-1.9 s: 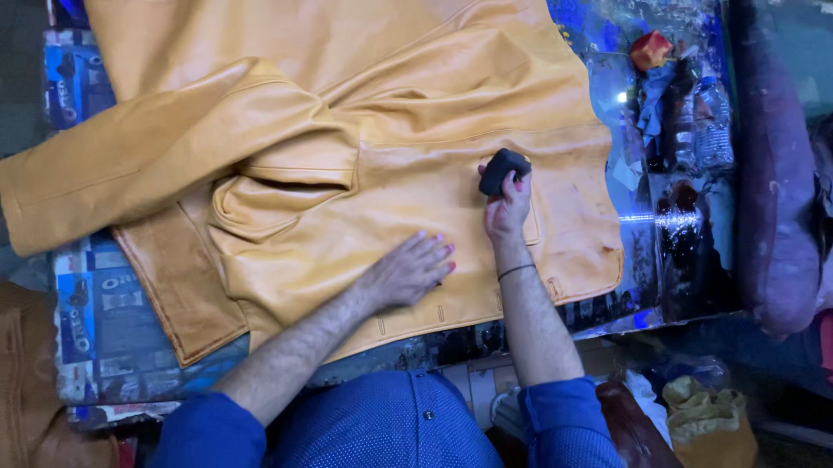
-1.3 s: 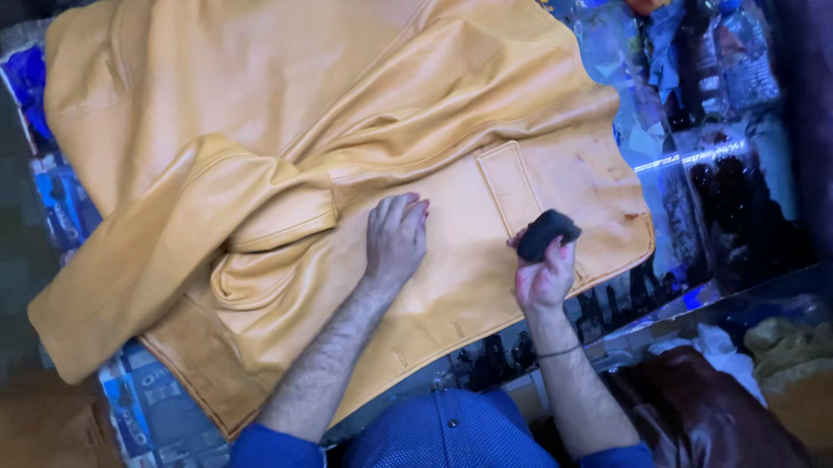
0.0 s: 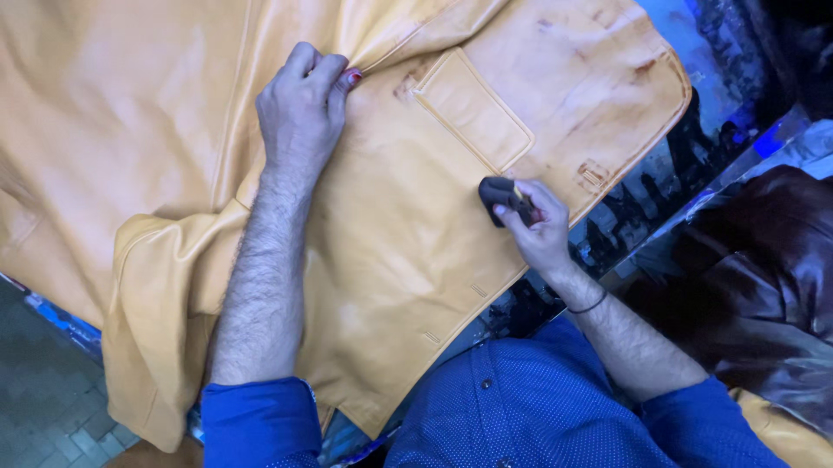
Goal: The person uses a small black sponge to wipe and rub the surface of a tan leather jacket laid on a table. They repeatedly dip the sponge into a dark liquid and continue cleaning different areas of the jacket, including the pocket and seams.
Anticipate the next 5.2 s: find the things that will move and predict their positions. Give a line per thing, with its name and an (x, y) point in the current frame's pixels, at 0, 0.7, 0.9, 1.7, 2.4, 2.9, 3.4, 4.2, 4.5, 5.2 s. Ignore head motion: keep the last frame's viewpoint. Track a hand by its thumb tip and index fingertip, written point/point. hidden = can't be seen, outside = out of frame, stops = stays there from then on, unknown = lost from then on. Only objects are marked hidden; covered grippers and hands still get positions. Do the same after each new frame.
small black sponge: (502, 199) (411, 206) (403, 177) (475, 176) (427, 205) (380, 204) (365, 161) (370, 157) (369, 140) (489, 188)
tan leather jacket with flap pocket: (306, 169) (302, 159) (301, 156) (293, 161) (274, 178) (276, 187) (274, 182) (270, 172) (270, 173) (274, 181)
left hand: (354, 73)/(341, 66) (344, 77)/(333, 69) (343, 76)/(334, 68) (346, 75)/(334, 66) (320, 117)/(305, 111) (326, 117)/(308, 106) (323, 116)/(309, 107) (308, 110)/(295, 104) (314, 113)/(298, 103) (292, 234)/(228, 245)
right hand: (498, 211)/(503, 186) (431, 219)/(422, 187) (432, 174)/(429, 140) (470, 197)/(467, 170) (444, 205)/(439, 177) (407, 207)/(392, 182) (395, 158)/(384, 136) (396, 159)/(387, 131) (397, 135)/(392, 110) (488, 189)/(491, 172)

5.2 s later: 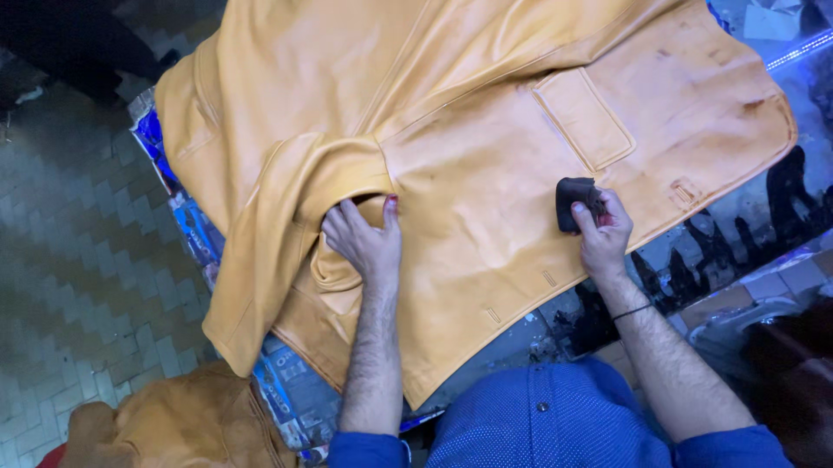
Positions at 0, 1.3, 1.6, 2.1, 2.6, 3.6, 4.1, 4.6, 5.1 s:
small black sponge: (577, 204) (463, 212) (474, 199) (434, 186) (512, 201) (392, 208) (427, 173) (412, 202) (488, 137)
left hand: (395, 198)/(343, 192) (380, 187)/(353, 183) (378, 188)/(350, 182) (378, 187)/(351, 182) (375, 190)/(348, 185) (373, 185)/(355, 188) stops
right hand: (576, 205)/(582, 190) (471, 227)/(466, 205) (474, 227)/(468, 202) (446, 204)/(430, 183) (516, 234)/(508, 203) (412, 207)/(389, 193) (436, 198)/(419, 179) (434, 202)/(420, 178) (494, 161)/(490, 140)

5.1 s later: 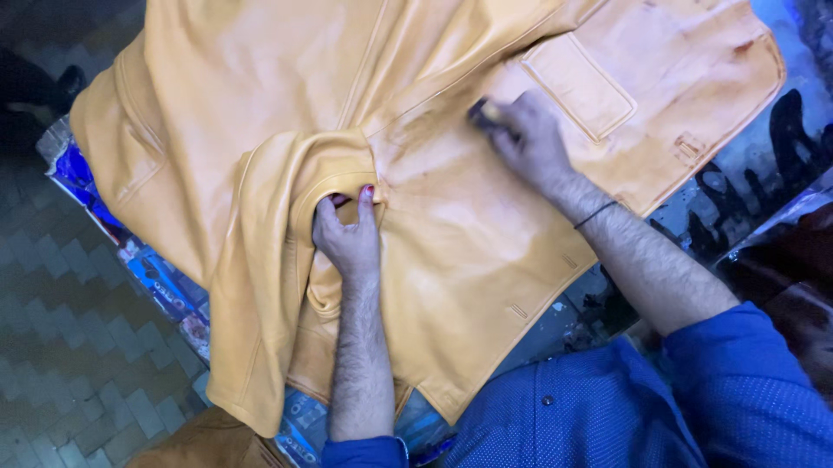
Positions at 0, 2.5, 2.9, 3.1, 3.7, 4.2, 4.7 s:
small black sponge: (487, 116) outside outside outside (639, 187) (630, 203) (560, 219)
tan leather jacket with flap pocket: (380, 149) (435, 151) (429, 127) (420, 128) (403, 142) (401, 161) (391, 170)
left hand: (370, 187)/(344, 194) (422, 252)/(403, 251) (396, 269)/(378, 257) (386, 269)/(373, 257) (366, 217)/(337, 213) (345, 220)/(328, 214) (356, 205)/(345, 205)
right hand: (497, 142)/(490, 119) outside unknown

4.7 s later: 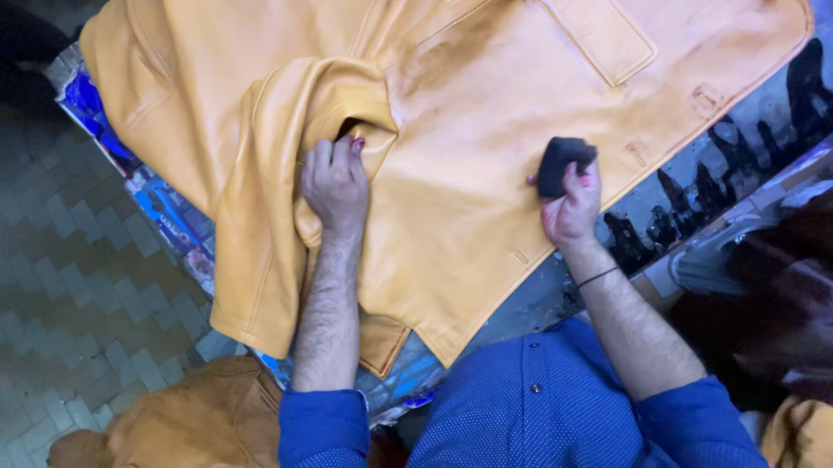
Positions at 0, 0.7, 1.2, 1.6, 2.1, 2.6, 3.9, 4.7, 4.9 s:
small black sponge: (565, 165) (522, 168) (454, 247) (445, 218) (475, 147) (461, 153) (476, 129) (354, 238) (338, 244)
left hand: (361, 139)/(350, 138) (357, 141)/(345, 144) (352, 139)/(340, 139) (348, 141)/(337, 138) (352, 141)/(341, 137) (353, 140)/(343, 136) (347, 166)/(333, 158) (307, 190)/(296, 189) (308, 190)/(298, 189)
right hand: (567, 167)/(571, 150) (529, 168)/(532, 147) (464, 267)/(463, 242) (453, 237)/(453, 209) (451, 187)/(453, 171) (441, 197)/(436, 169) (466, 141)/(477, 128) (377, 245)/(366, 219) (363, 244)/(355, 216)

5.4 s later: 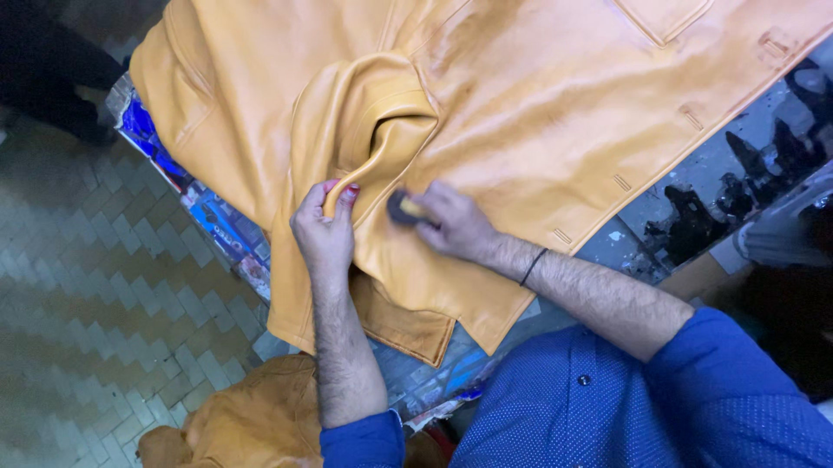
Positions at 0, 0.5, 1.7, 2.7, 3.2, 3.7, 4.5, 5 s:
small black sponge: (406, 208) (467, 222) (441, 197) (755, 71) (692, 139) (692, 148) (679, 122) (674, 199)
tan leather jacket with flap pocket: (432, 101) (429, 100) (423, 92) (457, 79) (462, 65) (510, 54) (512, 53) (512, 71)
left hand: (352, 186)/(343, 186) (346, 187)/(339, 185) (335, 190)/(328, 187) (553, 229)/(543, 205) (507, 103)/(482, 86) (532, 83)/(523, 80) (547, 80)/(536, 75) (542, 82)/(527, 81)
right hand: (428, 208)/(425, 183) (484, 241)/(477, 218) (460, 222)/(443, 197) (756, 70)/(767, 48) (693, 142)/(692, 122) (696, 149)/(690, 127) (691, 116)/(649, 103) (683, 206)/(656, 182)

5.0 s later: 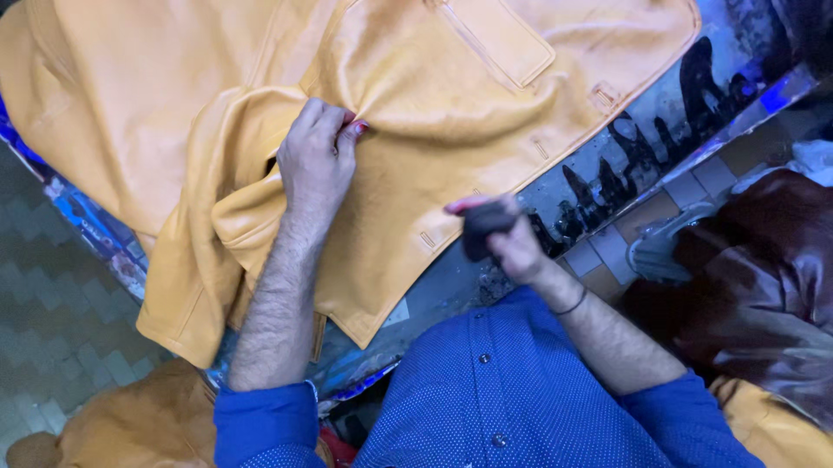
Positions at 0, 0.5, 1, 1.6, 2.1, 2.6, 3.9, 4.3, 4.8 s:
small black sponge: (485, 229) (454, 255) (440, 202) (433, 174) (391, 180) (407, 192) (400, 211) (382, 273) (412, 278)
tan leather jacket with flap pocket: (332, 110) (318, 111) (318, 111) (317, 106) (317, 105) (316, 107) (321, 124) stops
left hand: (360, 123)/(347, 121) (352, 128)/(339, 125) (349, 133)/(336, 125) (347, 132)/(335, 124) (348, 131)/(336, 123) (352, 129)/(338, 122) (326, 181)/(311, 176) stops
right hand: (490, 235)/(474, 213) (463, 267)/(446, 237) (448, 224)/(450, 206) (430, 201)/(431, 186) (415, 195)/(409, 174) (432, 183)/(414, 175) (412, 238)/(407, 221) (403, 266)/(387, 251) (433, 269)/(416, 246)

